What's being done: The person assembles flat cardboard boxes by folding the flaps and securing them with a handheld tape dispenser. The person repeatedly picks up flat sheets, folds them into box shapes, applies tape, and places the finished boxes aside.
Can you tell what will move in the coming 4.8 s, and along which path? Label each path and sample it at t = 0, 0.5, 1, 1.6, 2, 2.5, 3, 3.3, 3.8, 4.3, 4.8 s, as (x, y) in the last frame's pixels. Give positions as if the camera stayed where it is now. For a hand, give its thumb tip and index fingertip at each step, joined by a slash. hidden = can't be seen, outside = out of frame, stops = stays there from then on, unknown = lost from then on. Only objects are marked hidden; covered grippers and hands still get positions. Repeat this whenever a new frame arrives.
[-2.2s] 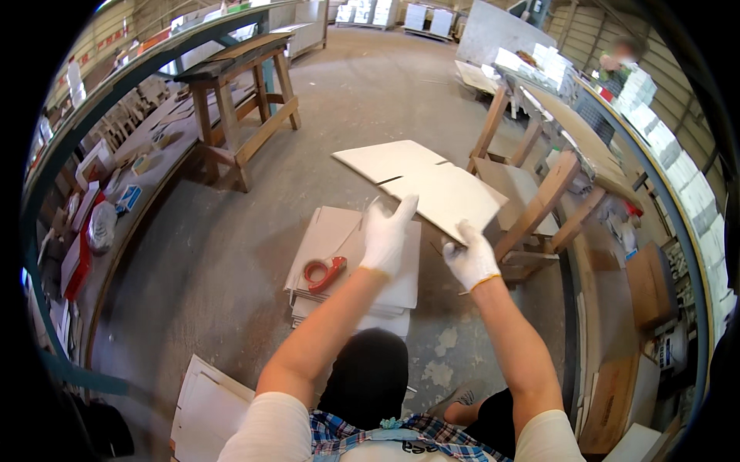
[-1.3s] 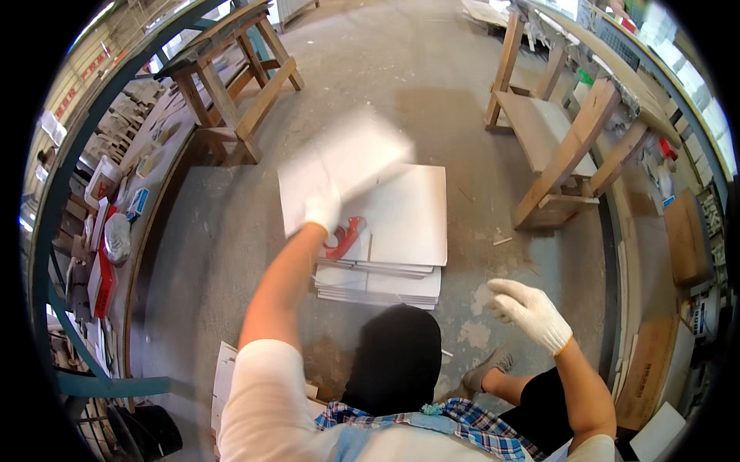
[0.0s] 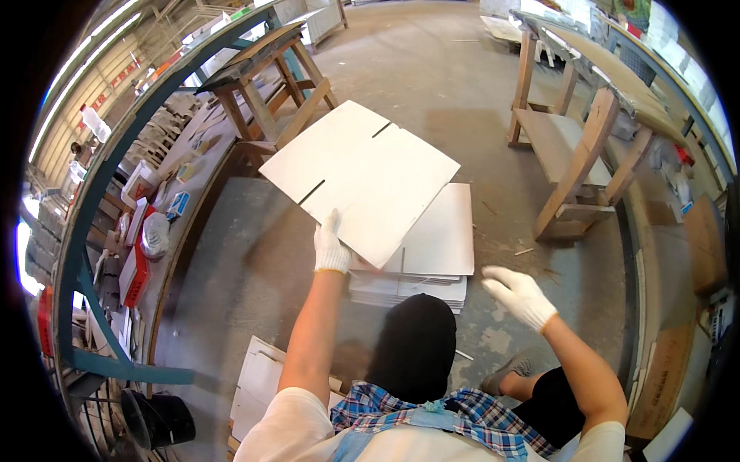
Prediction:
white cardboard box: (358, 179) (361, 177) (380, 201) (405, 213) (445, 219) (449, 233) (466, 221) (463, 223) (445, 233) (448, 218) (449, 225)
left hand: (336, 211)/(331, 204) (351, 216)/(346, 212) (350, 227)/(344, 219) (379, 221)/(377, 217) (446, 204)/(444, 204) (452, 222)/(450, 226) (426, 230)/(417, 218) (423, 235)/(396, 194) (414, 206)/(402, 200) (393, 194)/(393, 194) (444, 224)/(434, 219)
right hand: (490, 283)/(486, 268) (437, 213)/(444, 203) (412, 92)/(431, 55) (445, 190)/(449, 184) (443, 189)/(439, 199) (447, 200)/(450, 209) (492, 205)/(508, 207) (503, 201)/(508, 199) (487, 202)/(483, 174) (501, 197)/(508, 186) (474, 210)/(480, 200)

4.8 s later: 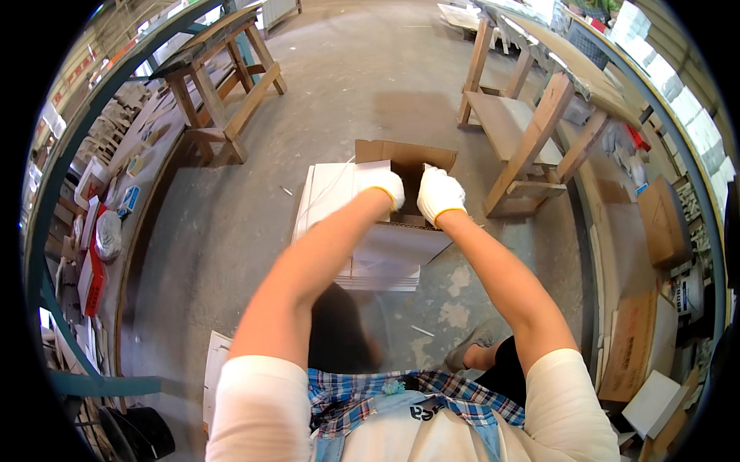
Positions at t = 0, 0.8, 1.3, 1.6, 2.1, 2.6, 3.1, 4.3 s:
white cardboard box: (405, 202) (406, 200) (404, 201) (405, 197) (407, 207) (412, 218) (441, 208) (492, 265)
left hand: (400, 200)/(389, 196) (388, 236)/(387, 208) (394, 202)/(381, 197) (400, 206)/(377, 162) (397, 213)/(356, 175) (393, 191)/(368, 168) (413, 180)/(397, 168) (496, 250)/(490, 240)
right hand: (430, 186)/(435, 177) (428, 202)/(433, 184) (431, 200)/(433, 184) (426, 204)/(433, 155) (427, 208)/(436, 167) (420, 233)/(428, 212) (459, 214)/(493, 180) (501, 283)/(526, 260)

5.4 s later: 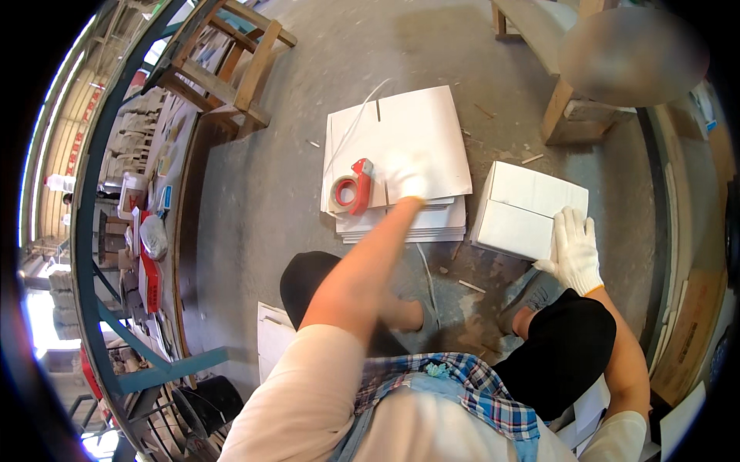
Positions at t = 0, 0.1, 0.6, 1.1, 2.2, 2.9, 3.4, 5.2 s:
white cardboard box: (530, 211) (550, 215) (540, 211) (539, 218) stops
red tape dispenser: (351, 189) (379, 173) (448, 120) (561, 200) (546, 202) (559, 210) (571, 225) (576, 215)
left hand: (423, 153)/(412, 149) (392, 169)/(379, 174) (446, 135)/(438, 127) (561, 180)/(538, 187) (546, 178)/(530, 185) (560, 190)/(536, 189) (574, 212)/(544, 200) (592, 202)/(561, 186)
right hand: (541, 265)/(562, 217) (553, 267)/(578, 218) (549, 264)/(574, 225) (544, 262)/(571, 219) (587, 201)/(558, 200) (581, 217)/(569, 214) (600, 235)/(589, 236) (588, 232)/(576, 236)

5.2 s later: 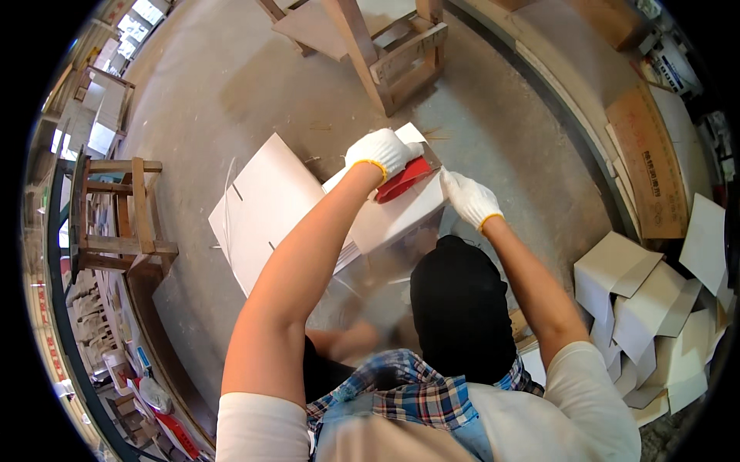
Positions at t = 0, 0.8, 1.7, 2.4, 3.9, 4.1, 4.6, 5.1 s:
white cardboard box: (391, 196) (394, 187) (388, 189) (395, 187) (398, 156) (406, 169) (407, 176) (408, 187)
red tape dispenser: (405, 174) (354, 205) (320, 240) (290, 220) (259, 229) stops
left hand: (426, 145)/(393, 153) (368, 186)/(335, 200) (331, 221)/(305, 234) (291, 213)/(284, 218) (317, 189)/(350, 192) (333, 191)/(354, 193) (361, 180)/(359, 188) (334, 198)/(346, 203)
right hand: (451, 170)/(449, 179) (449, 155)/(453, 166) (451, 154)/(457, 163) (453, 152)/(460, 160) (482, 131)/(470, 134) (455, 170)/(459, 156) (452, 165)/(457, 165) (478, 170)/(464, 178)

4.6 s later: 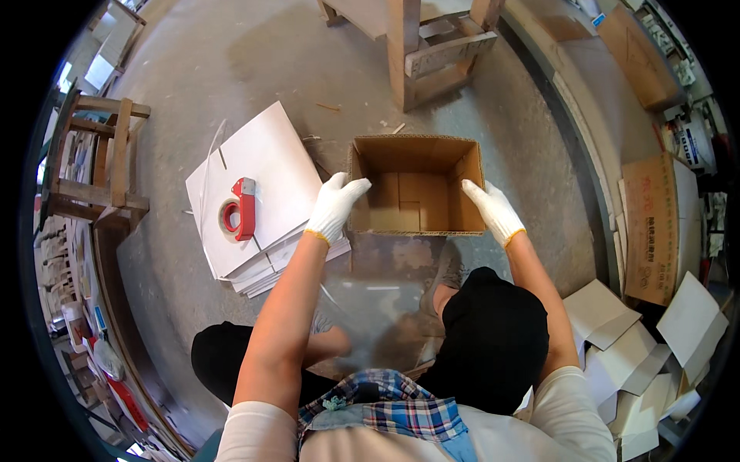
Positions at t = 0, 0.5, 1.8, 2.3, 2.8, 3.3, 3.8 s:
left hand: (365, 180)/(359, 188) (326, 191)/(337, 197) (387, 184)/(381, 174) (381, 184)/(382, 180) (351, 197)/(362, 209) (347, 192)/(336, 199) (385, 222)/(361, 201)
right hand: (466, 186)/(467, 184) (484, 193)/(466, 197) (465, 180)/(485, 166) (468, 180)/(465, 182) (475, 186)/(454, 188) (479, 185)/(484, 187) (474, 209)/(466, 216)

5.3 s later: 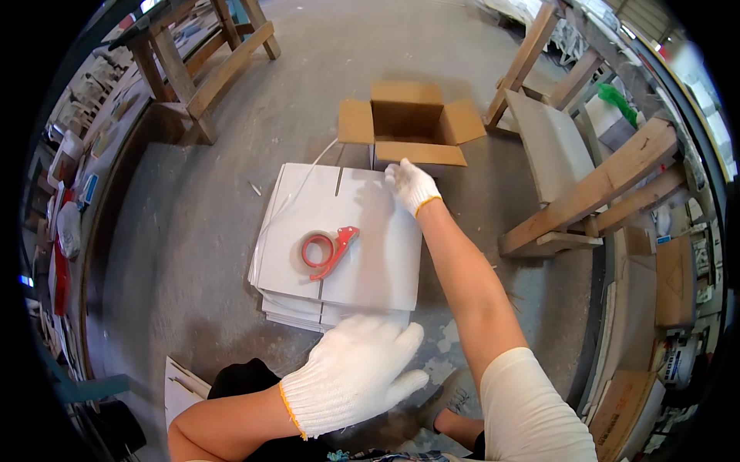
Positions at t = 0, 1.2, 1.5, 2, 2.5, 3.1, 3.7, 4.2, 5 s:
red tape dispenser: (327, 252) (316, 251) (287, 250) (296, 265) (305, 279) stops
white cardboard box: (339, 236) (359, 248) (453, 277) (473, 327) (451, 332) (449, 338) (430, 336) (442, 330) (470, 328)
left hand: (412, 376)/(402, 343) (310, 266)/(303, 256) (286, 263)/(284, 253) (387, 283)/(343, 185) (437, 345)/(445, 347) (465, 331)/(452, 285) (448, 338)/(425, 309) (403, 278)/(382, 236) (447, 297)/(435, 273)
right hand: (400, 158)/(395, 159) (422, 271)/(418, 263) (531, 301)/(529, 290) (547, 384)/(552, 354) (540, 390)/(542, 358) (463, 371)/(470, 365) (446, 374)/(455, 358) (486, 365)/(490, 354) (530, 322)/(535, 320)

